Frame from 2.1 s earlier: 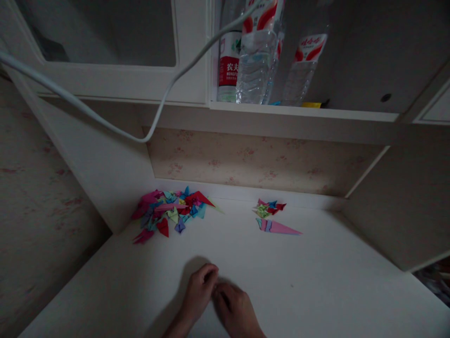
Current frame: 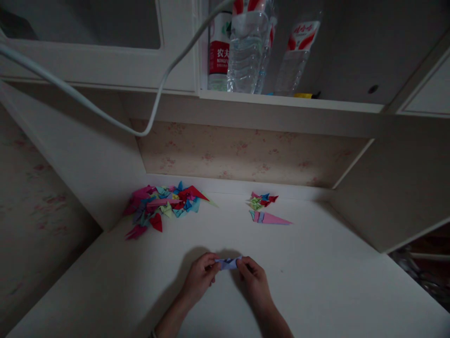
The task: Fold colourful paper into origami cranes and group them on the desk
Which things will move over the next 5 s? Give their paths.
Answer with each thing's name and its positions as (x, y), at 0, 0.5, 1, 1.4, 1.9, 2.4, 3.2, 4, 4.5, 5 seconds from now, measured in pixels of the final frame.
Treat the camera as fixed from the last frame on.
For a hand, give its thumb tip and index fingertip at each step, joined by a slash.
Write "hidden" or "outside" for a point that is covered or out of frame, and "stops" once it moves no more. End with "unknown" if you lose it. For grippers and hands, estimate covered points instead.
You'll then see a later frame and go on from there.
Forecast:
small purple origami crane: (228, 264) (228, 262) (227, 263) (228, 262) (256, 248) (268, 211) stops
left hand: (221, 262)/(220, 259) (220, 262)/(218, 257) (220, 261)/(218, 257) (221, 261)/(219, 259) (247, 244)/(246, 248) (262, 208)/(263, 212) (265, 205)/(263, 207) (229, 235)/(229, 237) (205, 261)/(207, 261) (204, 260)/(205, 261)
right hand: (238, 260)/(236, 268) (239, 260)/(238, 271) (239, 260)/(237, 271) (240, 260)/(237, 270) (270, 254)/(264, 257) (268, 253)/(262, 258) (266, 253)/(260, 260) (268, 256)/(262, 261) (259, 263)/(257, 267) (258, 264)/(256, 268)

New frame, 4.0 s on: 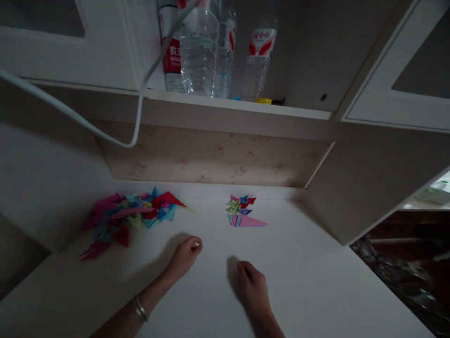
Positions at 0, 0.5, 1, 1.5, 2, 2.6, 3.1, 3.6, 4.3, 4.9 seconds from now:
red origami crane: (122, 236) (122, 236) (122, 236) (122, 236) (122, 236) (122, 236) (121, 235) (122, 242) (192, 272) (193, 285)
left hand: (202, 244)/(203, 246) (172, 276)/(176, 276) (171, 275)/(174, 276) (172, 277)/(174, 278) (172, 277)/(175, 278) (170, 278)/(174, 279) (162, 280)/(169, 276) (161, 278)/(167, 278) (178, 272)/(183, 270) (185, 284)/(189, 291)
right hand: (240, 263)/(235, 269) (231, 272)/(230, 275) (230, 273)/(229, 277) (231, 273)/(230, 277) (231, 273)/(229, 277) (192, 269)/(187, 274) (107, 252)/(107, 248) (115, 245)/(114, 244) (192, 267)/(194, 265) (197, 278)/(198, 274)

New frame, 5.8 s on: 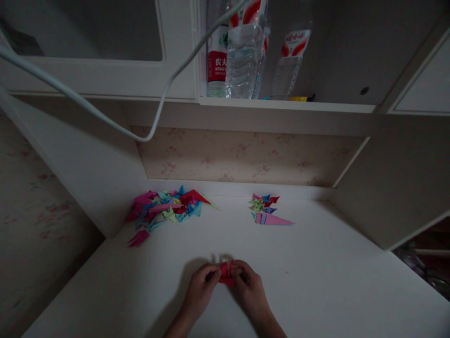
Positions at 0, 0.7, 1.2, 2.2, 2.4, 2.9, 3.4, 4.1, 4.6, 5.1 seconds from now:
red origami crane: (226, 273) (226, 272) (249, 246) (258, 231) stops
right hand: (233, 269)/(230, 265) (232, 268)/(229, 265) (255, 241)/(253, 243) (265, 228)/(261, 227) (265, 228)/(262, 226) (274, 238)/(274, 233) (222, 283)/(216, 288) stops

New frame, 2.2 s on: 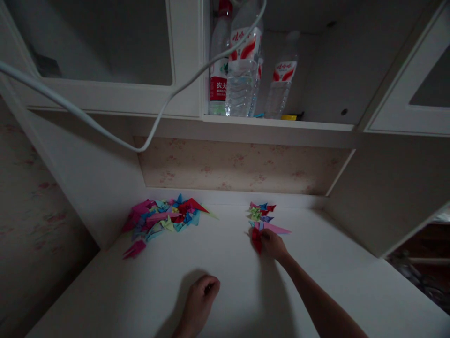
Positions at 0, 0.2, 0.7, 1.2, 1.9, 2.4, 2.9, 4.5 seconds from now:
right hand: (263, 236)/(259, 236) (263, 237)/(260, 235) (271, 247)/(272, 242) (221, 294)/(215, 299) (224, 296)/(216, 297) (223, 295)/(217, 297) (223, 295)/(217, 298) (223, 296)/(220, 303)

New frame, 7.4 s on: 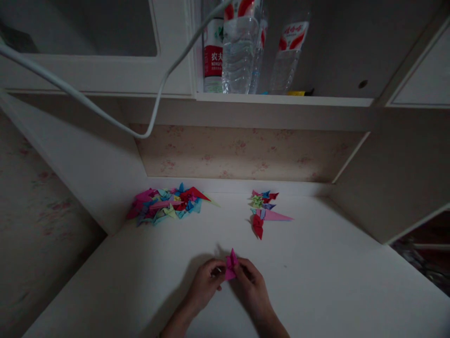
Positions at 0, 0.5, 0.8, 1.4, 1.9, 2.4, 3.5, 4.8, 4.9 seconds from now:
magenta origami crane: (231, 266) (232, 268) (232, 269) (227, 267) (227, 266) (229, 264) (230, 264) (263, 242) (263, 242)
left hand: (227, 273)/(230, 269) (227, 276)/(229, 273) (227, 276)/(231, 274) (227, 272)/(229, 268) (224, 270)/(226, 264) (224, 268)/(227, 263) (226, 265)/(229, 268) (257, 242)/(261, 243) (256, 242)/(261, 244)
right hand: (236, 266)/(232, 261) (235, 267)/(233, 259) (235, 268)/(232, 263) (231, 274)/(226, 260) (230, 271)/(224, 260) (233, 268)/(225, 264) (242, 268)/(235, 261) (257, 299)/(251, 301) (256, 299)/(250, 301)

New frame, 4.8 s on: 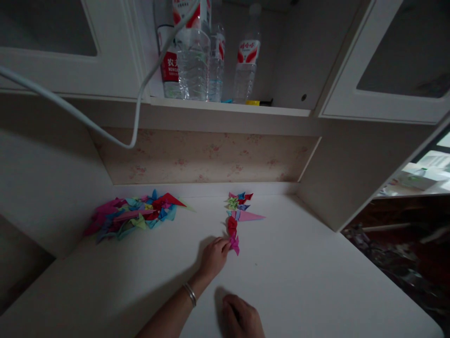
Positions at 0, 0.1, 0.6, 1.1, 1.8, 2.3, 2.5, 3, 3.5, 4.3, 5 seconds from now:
magenta origami crane: (234, 244) (234, 244) (234, 244) (235, 255) (234, 249) (234, 249) (232, 248) (230, 246) (231, 252) (233, 266) (234, 265)
left hand: (228, 244)/(233, 245) (228, 245)/(232, 246) (227, 244)/(232, 243) (225, 246)/(230, 245) (229, 248)/(232, 246) (228, 246)/(231, 249) (227, 246)/(229, 250) (223, 246)/(225, 252) (228, 249)/(228, 255) (231, 265)/(234, 265) (234, 261)/(236, 265)
right hand: (225, 303)/(221, 306) (224, 304)/(220, 306) (224, 303)/(220, 305) (224, 303)/(220, 306) (225, 303)/(221, 308) (224, 305)/(220, 307) (224, 304)/(220, 306) (224, 304)/(220, 306) (250, 259)/(247, 255) (237, 266)/(235, 263) (241, 263)/(237, 261)

